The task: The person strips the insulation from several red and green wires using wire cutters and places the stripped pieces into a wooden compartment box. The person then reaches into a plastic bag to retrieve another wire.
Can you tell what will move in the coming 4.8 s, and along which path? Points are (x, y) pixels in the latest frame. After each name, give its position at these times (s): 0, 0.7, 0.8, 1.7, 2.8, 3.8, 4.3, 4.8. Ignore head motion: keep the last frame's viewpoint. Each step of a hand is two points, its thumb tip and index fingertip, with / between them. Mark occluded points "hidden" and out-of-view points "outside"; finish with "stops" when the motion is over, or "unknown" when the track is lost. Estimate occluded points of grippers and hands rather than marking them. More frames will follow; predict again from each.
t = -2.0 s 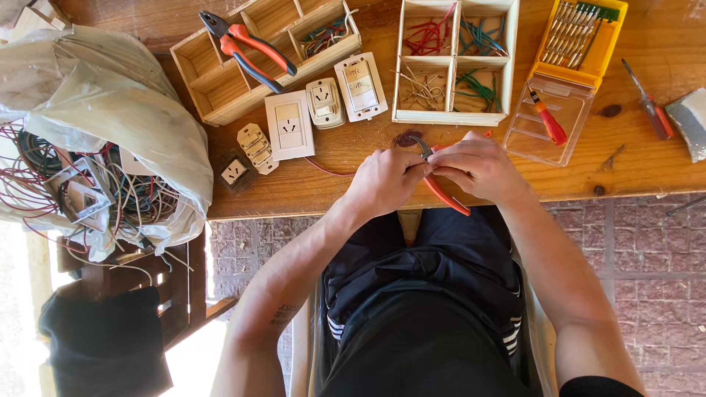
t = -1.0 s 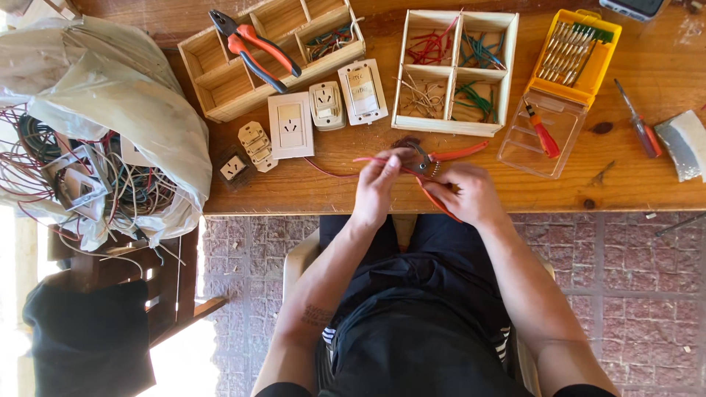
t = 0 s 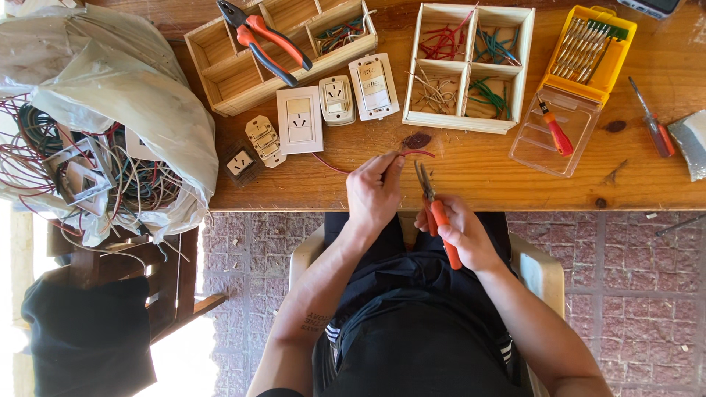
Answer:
orange-handled spring cutters: (435, 207) (432, 195) (430, 193) (440, 196) (435, 201) (437, 207) (439, 219) (459, 214)
short red wire: (399, 156) (411, 157) (412, 158) (425, 158) (414, 161) (403, 188) (391, 199) (401, 184)
left hand: (398, 158)/(403, 157) (403, 161)/(411, 155) (411, 161)/(409, 159) (416, 187)/(432, 166) (408, 157)/(417, 171) (417, 173)/(409, 184) (413, 189)/(406, 198) (403, 187)/(404, 191)
right hand: (437, 228)/(429, 199) (431, 212)/(428, 190) (430, 213)/(429, 189) (438, 211)/(437, 191) (431, 221)/(437, 193) (431, 230)/(438, 199) (443, 243)/(440, 207) (465, 237)/(457, 199)

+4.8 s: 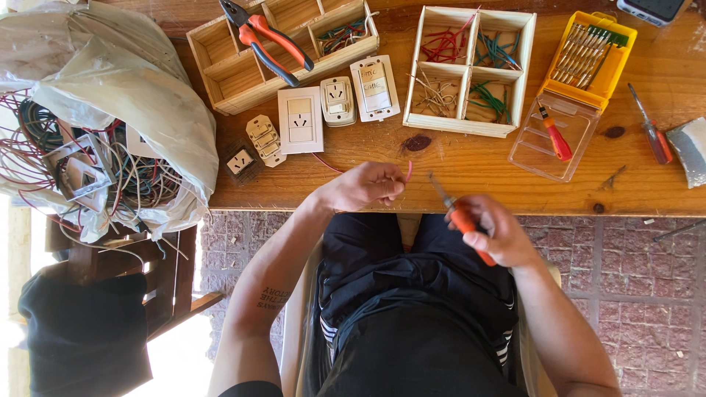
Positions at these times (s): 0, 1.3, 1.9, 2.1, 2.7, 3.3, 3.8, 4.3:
orange-handled spring cutters: (459, 216) (449, 162) (449, 162) (449, 162) (448, 167) (443, 207) stops
short red wire: (402, 185) (437, 208) (437, 213) (407, 188) (408, 180) (415, 179) stops
left hand: (403, 189)/(405, 193) (430, 205)/(432, 205) (431, 212)/(435, 214) (403, 189)/(405, 187) (404, 183)/(405, 182) (413, 180)/(413, 180) stops
right hand: (464, 240)/(457, 201) (444, 207)/(440, 214) (452, 212)/(457, 207) (455, 184)/(467, 171) (452, 197)/(477, 159) (451, 222)/(432, 220) stops

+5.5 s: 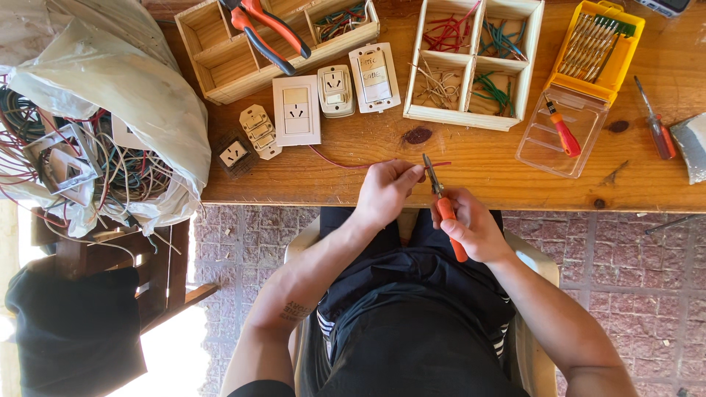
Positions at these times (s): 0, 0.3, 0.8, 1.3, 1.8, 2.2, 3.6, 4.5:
orange-handled spring cutters: (443, 203) (447, 210) (439, 165) (432, 161) stops
short red wire: (422, 169) (423, 181) (410, 159) (426, 186) (437, 194) (438, 202) (431, 204) (401, 183)
left hand: (418, 167)/(423, 178) (424, 180)/(425, 194) (407, 163)/(408, 158) (425, 188)/(429, 183) (432, 193)/(436, 196) (434, 191)/(439, 201) (420, 202)/(423, 209) (395, 182)/(400, 188)
right hand: (442, 221)/(436, 201) (444, 236)/(440, 197) (434, 189)/(454, 151) (444, 176)/(431, 208) (443, 194)/(434, 195) (444, 204)/(452, 196) (447, 205)/(456, 197) (468, 187)/(462, 167)

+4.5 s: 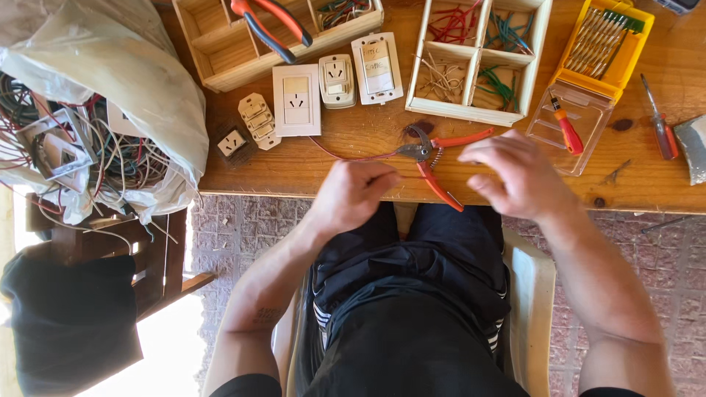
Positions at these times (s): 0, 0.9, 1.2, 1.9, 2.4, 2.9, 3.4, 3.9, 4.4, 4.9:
short red wire: (402, 176) (426, 203) (307, 140) (381, 176) (382, 178) (419, 191) (431, 213) (420, 214) (422, 197) (419, 173)
left hand: (396, 175)/(401, 182) (415, 199)/(418, 204) (308, 141)/(316, 142) (376, 175)/(378, 184) (372, 176)/(379, 181) (409, 186)/(411, 189) (424, 203)/(428, 218) (412, 212)/(417, 213) (418, 201)/(421, 195) (411, 171)/(413, 175)
right hand: (469, 182)/(464, 162) (444, 209)/(460, 207) (556, 166)/(558, 170) (388, 21)/(386, 12) (404, 117)/(406, 153) (423, 187)/(426, 207) (446, 208)/(446, 205) (456, 176)/(439, 223) (445, 173)/(449, 210) (424, 175)/(422, 197)

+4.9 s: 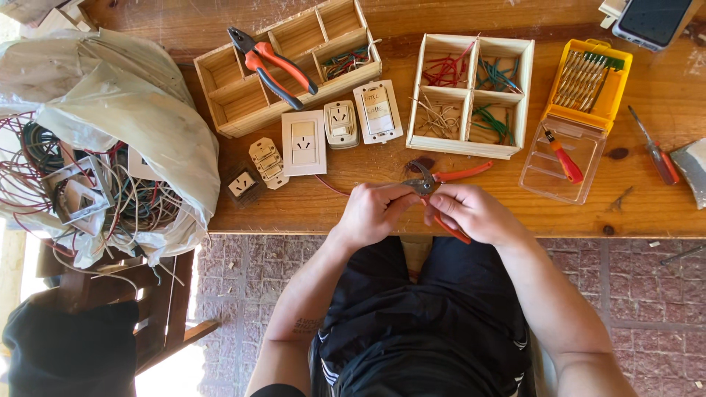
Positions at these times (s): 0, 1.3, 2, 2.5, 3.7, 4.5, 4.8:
short red wire: (424, 197) (423, 196) (427, 198) (424, 195) (404, 182) (424, 183) (401, 127)
left hand: (415, 195)/(418, 199) (418, 192)/(423, 200) (419, 196)/(422, 201) (413, 193)/(418, 201) (395, 170)/(401, 168) (417, 188)/(423, 180) (398, 134)/(403, 131)
right hand: (429, 199)/(428, 221) (430, 203)/(433, 201) (429, 205)/(434, 217) (437, 201)/(438, 192) (428, 193)/(426, 203) (436, 189)/(440, 195) (451, 170)/(448, 164)

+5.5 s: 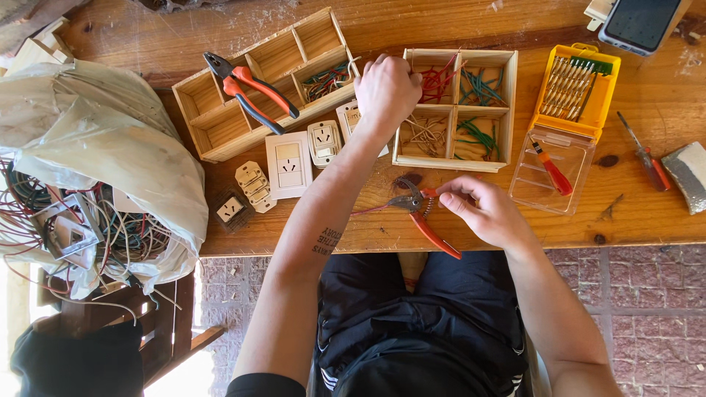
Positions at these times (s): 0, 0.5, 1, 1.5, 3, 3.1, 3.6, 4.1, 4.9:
orange-handled spring cutters: (425, 205) (425, 205) (425, 205) (425, 205) (409, 260) (404, 260) stops
short red wire: (426, 82) (439, 75) (444, 74) (424, 89) hidden hidden hidden hidden hidden
longer curved red wire: (363, 211) (363, 211) (363, 211) hidden (381, 231) stops
left hand: (417, 77)/(408, 84) (413, 86)/(423, 80) (399, 69)/(415, 72) (406, 170)/(388, 176) (385, 228)/(379, 226) (384, 228)/(378, 227) stops
right hand: (441, 198)/(437, 195) (436, 202)/(431, 200) (437, 205)/(434, 211) (429, 224)/(450, 183) (409, 264)/(402, 260) (404, 260)/(396, 260) (402, 262)/(396, 272) (413, 257)/(388, 267) (414, 262)/(392, 270)

